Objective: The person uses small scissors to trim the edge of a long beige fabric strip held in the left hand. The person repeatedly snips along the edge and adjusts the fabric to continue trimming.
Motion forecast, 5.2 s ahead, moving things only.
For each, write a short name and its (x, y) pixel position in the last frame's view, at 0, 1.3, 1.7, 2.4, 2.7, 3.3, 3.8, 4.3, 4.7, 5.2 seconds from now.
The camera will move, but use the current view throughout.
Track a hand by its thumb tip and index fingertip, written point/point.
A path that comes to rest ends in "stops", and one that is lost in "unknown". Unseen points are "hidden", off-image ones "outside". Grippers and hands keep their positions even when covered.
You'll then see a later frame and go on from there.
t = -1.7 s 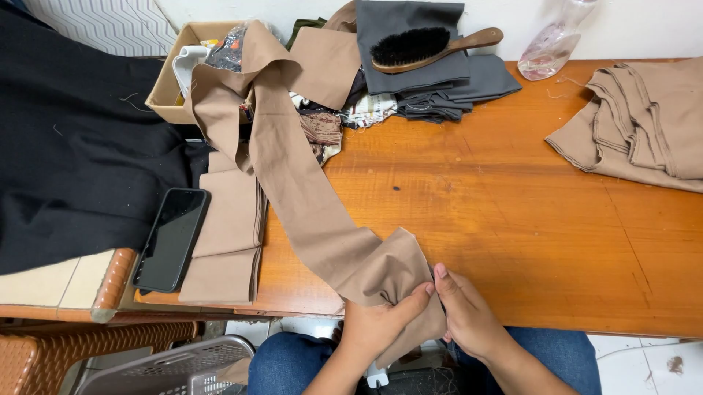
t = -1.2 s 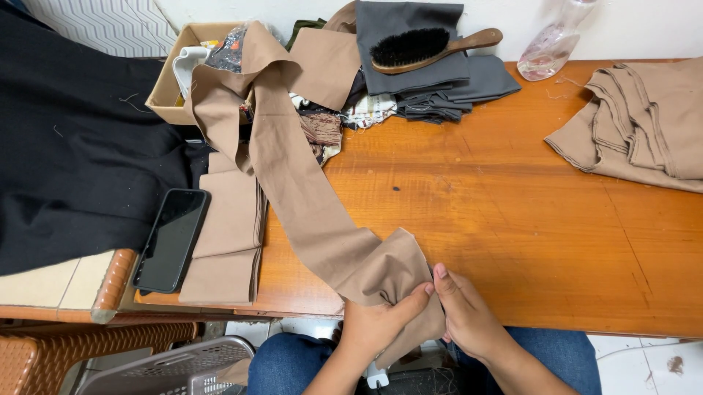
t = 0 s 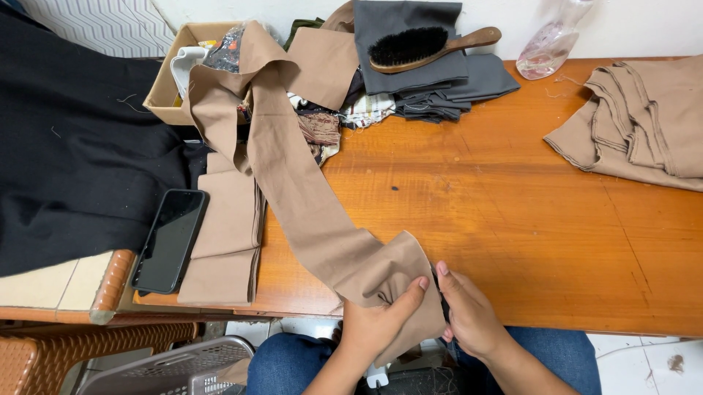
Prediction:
left hand: (421, 279)/(412, 279) (422, 282)/(407, 296) (421, 283)/(410, 292) (423, 282)/(408, 298) (423, 282)/(411, 297) (426, 284)/(417, 293) (426, 287)/(415, 292) (426, 287)/(419, 287) (431, 292)/(424, 285) (433, 294)/(422, 284)

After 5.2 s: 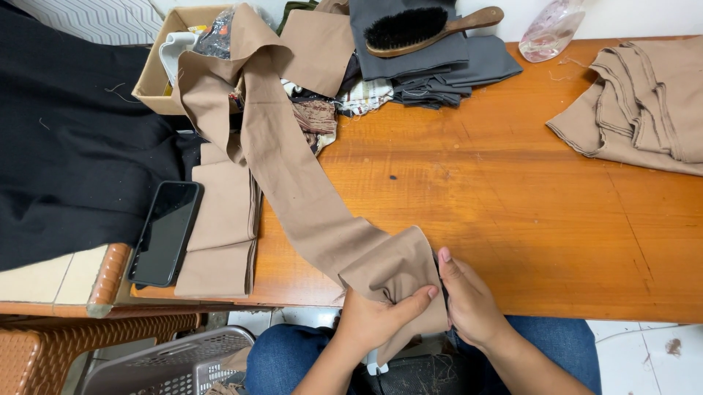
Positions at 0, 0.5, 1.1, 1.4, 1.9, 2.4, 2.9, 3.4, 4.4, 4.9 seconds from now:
left hand: (431, 287)/(420, 276) (432, 290)/(423, 277) (432, 291)/(427, 260) (403, 303)/(414, 255) (378, 265)/(391, 233) (412, 279)/(405, 268) (414, 275)/(405, 281) (414, 276)/(410, 274) (419, 278)/(411, 270) (420, 278)/(413, 274)
right hand: (443, 249)/(427, 292) (444, 249)/(398, 267) (453, 260)/(405, 259) (416, 284)/(408, 261) (412, 291)/(422, 291) (442, 271)/(408, 267) (434, 270)/(408, 293) (431, 267)/(416, 295) (433, 265)/(418, 297) (433, 266)/(422, 298)

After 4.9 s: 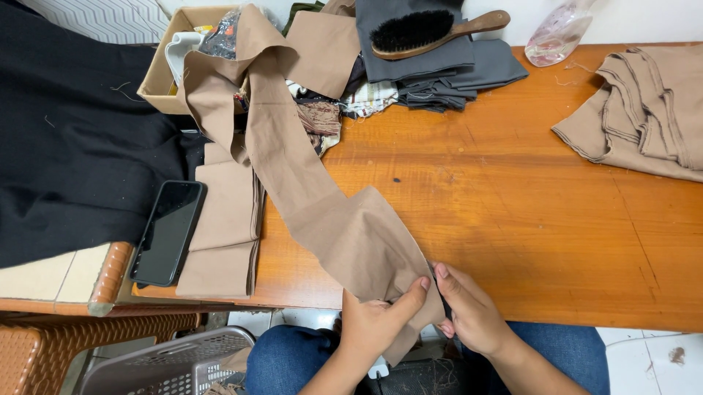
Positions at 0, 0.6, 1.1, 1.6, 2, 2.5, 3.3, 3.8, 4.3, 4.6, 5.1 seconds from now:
left hand: (425, 279)/(418, 274) (426, 281)/(420, 274) (426, 281)/(420, 268) (418, 269)/(405, 256) (422, 270)/(406, 254) (421, 269)/(407, 256) (423, 269)/(412, 260) (423, 270)/(412, 262) (415, 265)/(406, 262) (425, 268)/(410, 253) (429, 272)/(414, 259)

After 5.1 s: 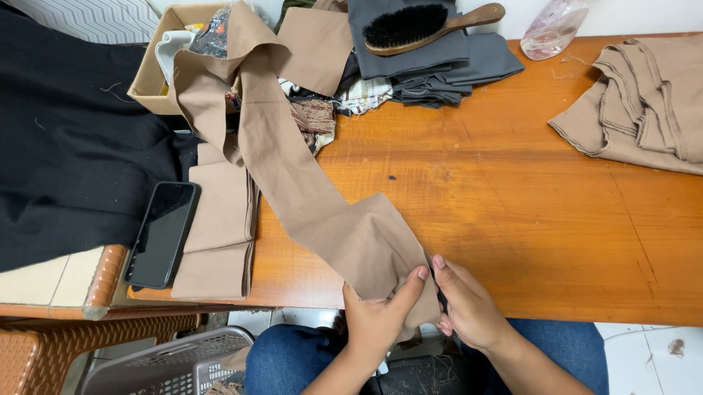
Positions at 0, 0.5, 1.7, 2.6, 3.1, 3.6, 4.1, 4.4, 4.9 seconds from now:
left hand: (423, 270)/(408, 257) (425, 270)/(412, 256) (383, 272)/(366, 229) (408, 272)/(403, 275) (412, 274)/(401, 263) (413, 273)/(400, 260) (414, 273)/(401, 263) stops
right hand: (435, 259)/(422, 295) (435, 258)/(421, 294) (410, 295)/(404, 298) (435, 274)/(404, 295) (433, 271)/(399, 285) (433, 269)/(420, 305) stops

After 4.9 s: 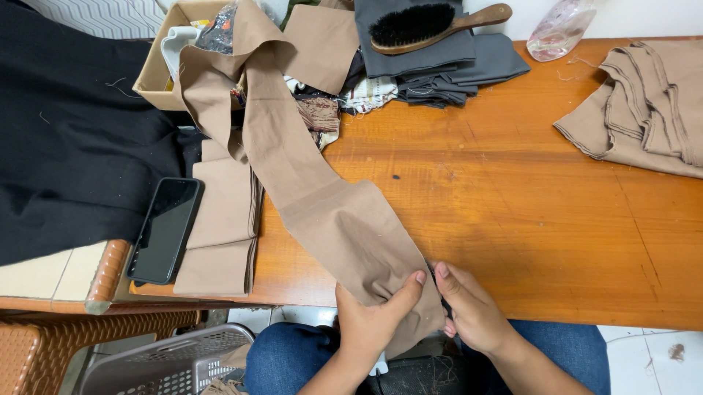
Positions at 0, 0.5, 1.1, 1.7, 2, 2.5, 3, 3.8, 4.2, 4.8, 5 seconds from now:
right hand: (439, 267)/(425, 303) (439, 262)/(421, 296) (438, 262)/(424, 299) (440, 264)/(432, 302) (441, 263)/(423, 296) (441, 262)/(418, 295) (440, 262)/(417, 292) (444, 261)/(421, 293) (445, 259)/(417, 286) (445, 260)/(423, 291) (446, 259)/(428, 294)

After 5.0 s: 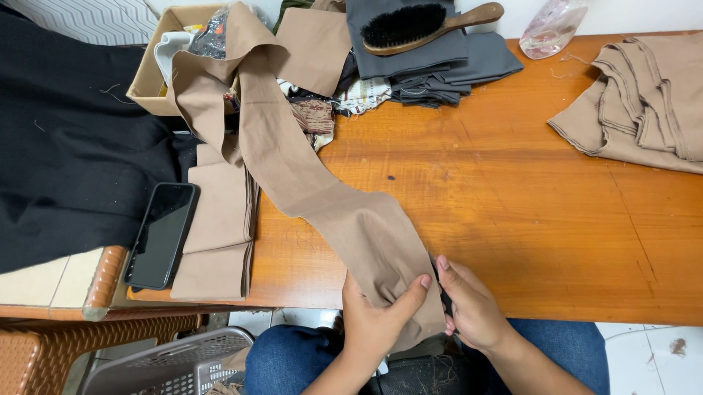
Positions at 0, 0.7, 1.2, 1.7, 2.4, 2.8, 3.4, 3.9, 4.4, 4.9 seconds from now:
long beige fabric strip: (292, 179) (293, 179) (293, 178) (294, 179) (294, 178) (293, 177) (294, 177) (311, 173) (315, 168) (310, 159)
small black scissors: (445, 297) (444, 297) (444, 296) (444, 297) (442, 296) (443, 297) (443, 297) (436, 294) (438, 298) (440, 277)
left hand: (426, 277)/(412, 265) (427, 276)/(411, 260) (427, 275)/(413, 262) (427, 275)/(413, 264) (415, 270)/(377, 242) (416, 270)/(368, 236) (418, 269)/(366, 235) (341, 295)/(358, 240) (350, 247)/(363, 208) (405, 264)/(385, 245)
right hand: (441, 258)/(424, 293) (439, 258)/(415, 287) (440, 259)/(425, 294) (438, 259)/(428, 296) (437, 263)/(411, 289) (438, 262)/(424, 300) (437, 260)/(422, 299) (412, 302)/(424, 311) (415, 307)/(431, 313) (454, 251)/(411, 252)

